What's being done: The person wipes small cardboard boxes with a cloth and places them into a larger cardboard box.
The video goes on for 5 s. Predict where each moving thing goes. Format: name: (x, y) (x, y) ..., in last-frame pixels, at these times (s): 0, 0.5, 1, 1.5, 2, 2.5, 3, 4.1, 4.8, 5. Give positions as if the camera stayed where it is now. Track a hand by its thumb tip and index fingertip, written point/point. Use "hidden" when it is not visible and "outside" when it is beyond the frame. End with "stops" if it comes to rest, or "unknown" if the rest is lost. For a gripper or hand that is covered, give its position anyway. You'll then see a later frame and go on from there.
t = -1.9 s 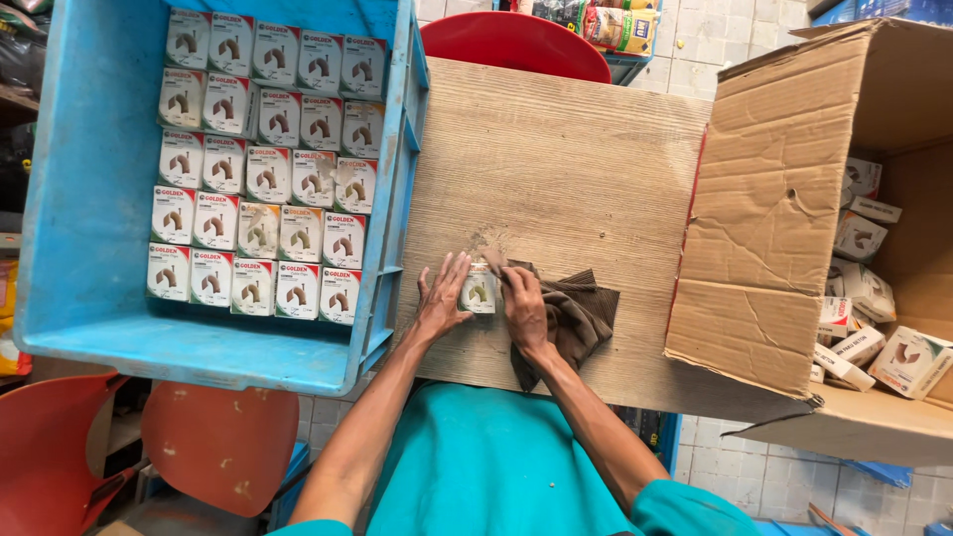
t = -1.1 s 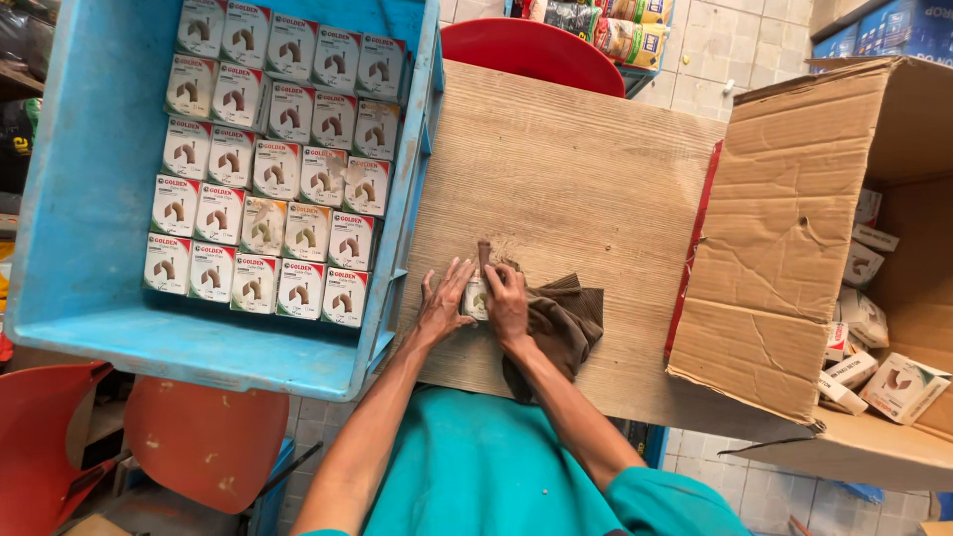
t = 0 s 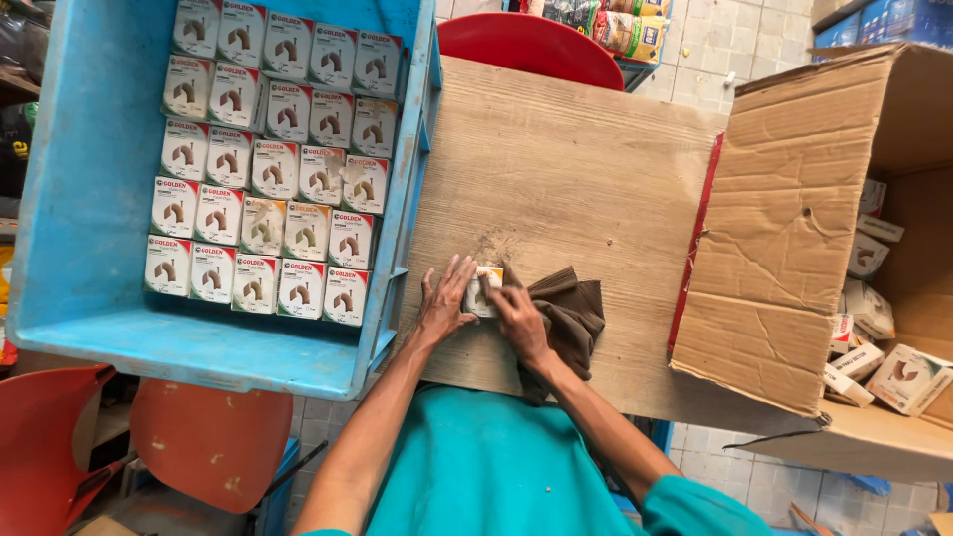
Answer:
dark brown cloth: (566, 319) (562, 317) (577, 324) (584, 323) (579, 321) (574, 324) (557, 331) stops
small white printed box: (482, 292) (479, 293) (489, 293) (501, 288) (499, 286) (498, 285) (541, 290) (248, 134) (240, 82) (241, 84)
left hand: (473, 322)/(475, 263) (472, 321)/(473, 263) (483, 330)/(484, 259) (498, 321)/(503, 264) (499, 315)/(493, 257) (494, 312)/(496, 255) (512, 317)/(532, 250) (276, 182)/(269, 102) (278, 145)/(267, 101) (282, 144)/(258, 93)
right hand: (500, 304)/(488, 295) (487, 287)/(485, 271) (560, 293)/(559, 282) (516, 285)/(512, 266) (511, 310)/(501, 287) (524, 324)/(516, 309) (544, 292)/(552, 251) (308, 174)/(286, 100) (293, 125)/(270, 91) (292, 151)/(299, 89)

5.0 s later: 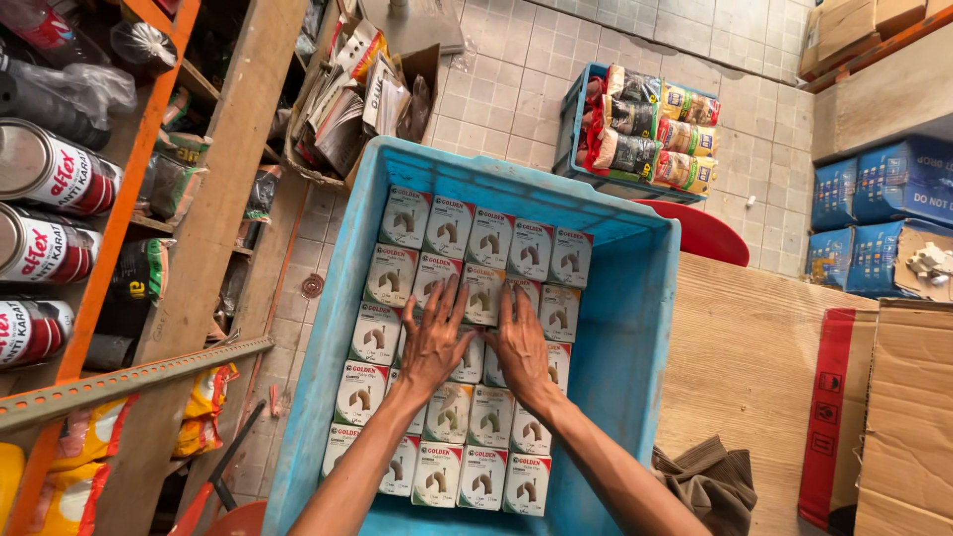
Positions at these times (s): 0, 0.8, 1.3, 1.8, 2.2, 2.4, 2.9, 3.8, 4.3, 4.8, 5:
dark brown cloth: (707, 484) (707, 484) (707, 484) (707, 484) (707, 484) (707, 484) (707, 484) (707, 484) (714, 499) (723, 501) (715, 497)
small white printed box: hidden outside outside outside outside outside outside (941, 530) (655, 452) (637, 455) (637, 459)
left hand: (476, 329)/(469, 288) outside/(876, 535) outside (935, 505)/outside outside outside outside outside (634, 485)/(642, 422) (615, 485)/(630, 427) (619, 484)/(634, 430)
right hand: (482, 334)/(504, 282) outside outside outside (952, 511)/outside (950, 529)/outside outside outside (666, 464)/(667, 454) (705, 468)/(708, 463) (675, 463)/(680, 460)

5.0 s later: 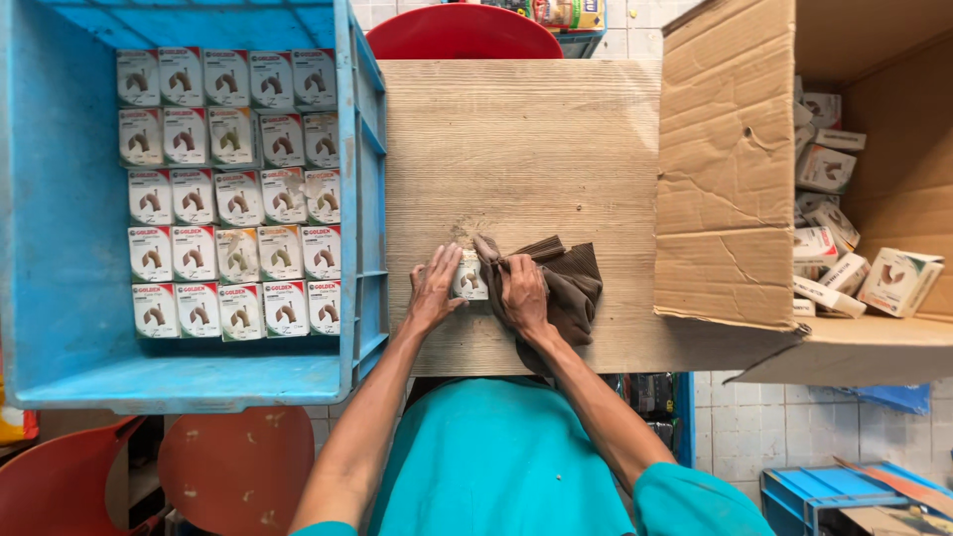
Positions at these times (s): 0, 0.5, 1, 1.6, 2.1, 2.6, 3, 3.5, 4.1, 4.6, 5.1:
dark brown cloth: (554, 295) (539, 283) (529, 283) (533, 282) (525, 284) (531, 279) (534, 278) (562, 284) (563, 285) (547, 280) (550, 282)
left hand: (462, 304)/(459, 249) (465, 307)/(461, 254) (461, 307)/(457, 253) (467, 310)/(459, 254) (464, 304)/(458, 253) (464, 308)/(459, 253) (467, 312)/(459, 255) (466, 309)/(458, 251) (478, 305)/(473, 246) (479, 304)/(474, 250) (484, 298)/(475, 248)
right hand: (499, 267)/(506, 265) (476, 276)/(465, 259) (475, 305)/(458, 289) (476, 282)/(463, 266) (477, 311)/(459, 301) (490, 298)/(477, 288) (479, 280)/(468, 266) (526, 282)/(518, 257) (519, 271)/(518, 264) (491, 283)/(486, 262) (496, 277)/(487, 251)

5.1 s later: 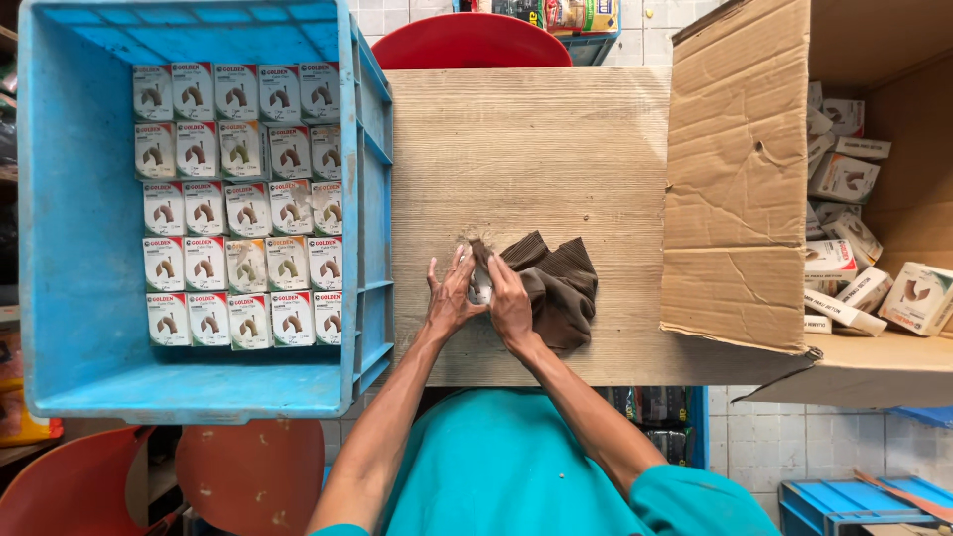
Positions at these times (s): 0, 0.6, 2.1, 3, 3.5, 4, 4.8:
left hand: (486, 305)/(477, 254) (483, 315)/(462, 254) (465, 319)/(457, 264) stops
right hand: (498, 284)/(488, 258) (535, 280)/(533, 267) (489, 301)/(478, 291) (486, 274)/(481, 262) (468, 292)/(456, 281) (492, 308)/(481, 296) (503, 302)/(494, 294)

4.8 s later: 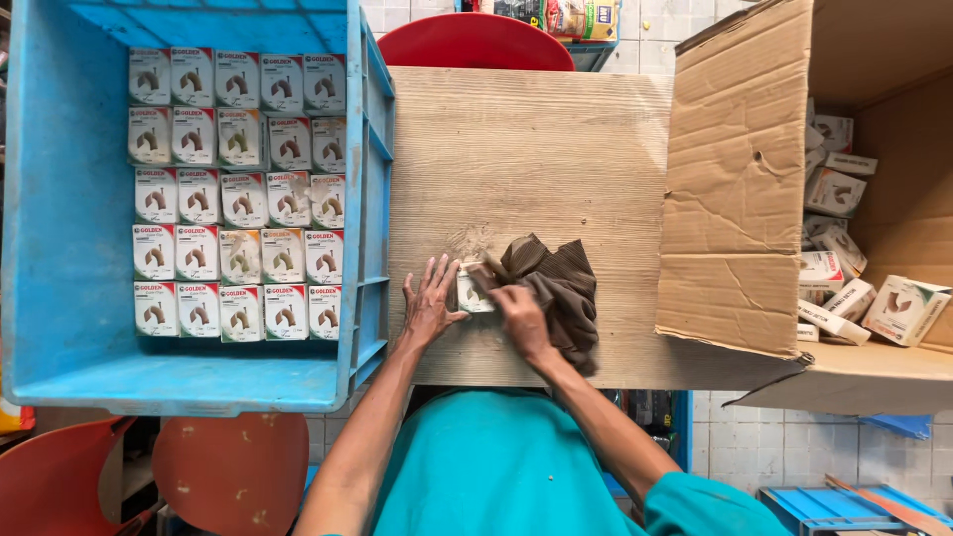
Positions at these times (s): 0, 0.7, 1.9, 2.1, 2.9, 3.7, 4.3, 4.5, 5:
dark brown cloth: (554, 295) (576, 289) (561, 294) (563, 295) (554, 299) stops
small white printed box: (475, 289) (491, 278) (481, 285) (481, 284) (500, 276) (444, 247) (298, 156) (287, 147) (293, 142)
left hand: (464, 317)/(456, 262) (495, 310)/(490, 250) (498, 311)/(482, 256) (496, 311)/(483, 256) (499, 308)/(502, 248) (434, 288)/(422, 200) (294, 192)/(281, 129) (286, 183)/(274, 133) (269, 165)/(252, 123)
right hand: (501, 302)/(492, 293) (548, 279)/(542, 259) (504, 296)/(489, 271) (504, 293)/(491, 266) (507, 279)/(516, 236) (463, 284)/(449, 194) (334, 182)/(297, 119) (304, 158)/(284, 123) (296, 186)/(295, 118)

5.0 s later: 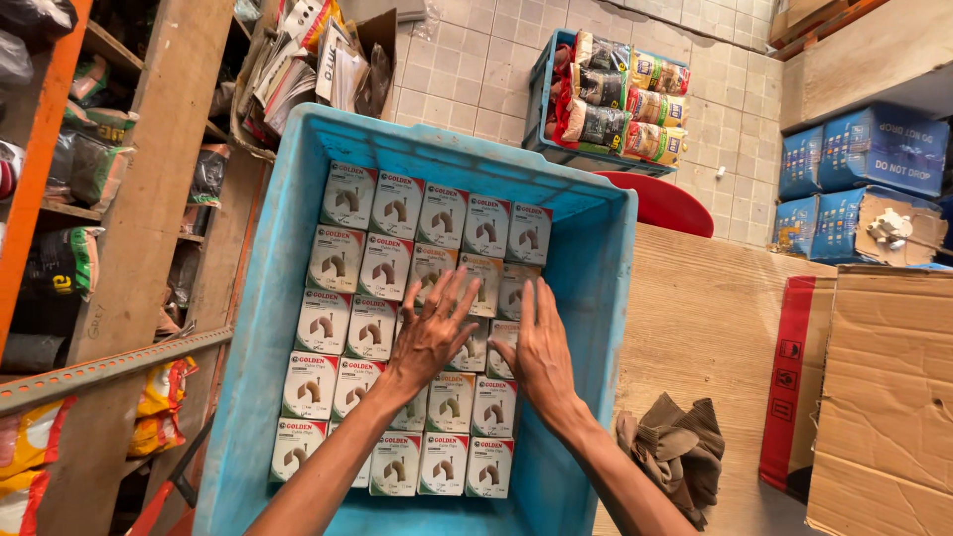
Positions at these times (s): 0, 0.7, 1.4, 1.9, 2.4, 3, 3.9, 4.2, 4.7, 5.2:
small white printed box: (913, 389) (913, 389) (913, 389) (908, 387) (918, 392) outside outside outside outside (893, 470)
left hand: (478, 322)/(479, 282) (800, 454)/(845, 453) outside (883, 411)/(930, 383) (877, 393)/(912, 372) outside outside outside outside (828, 497)/(884, 413)
right hand: (492, 340)/(525, 284) (866, 507)/(872, 504) outside (889, 391)/(896, 372) (916, 397)/(923, 390) outside outside outside outside (900, 491)/(895, 455)

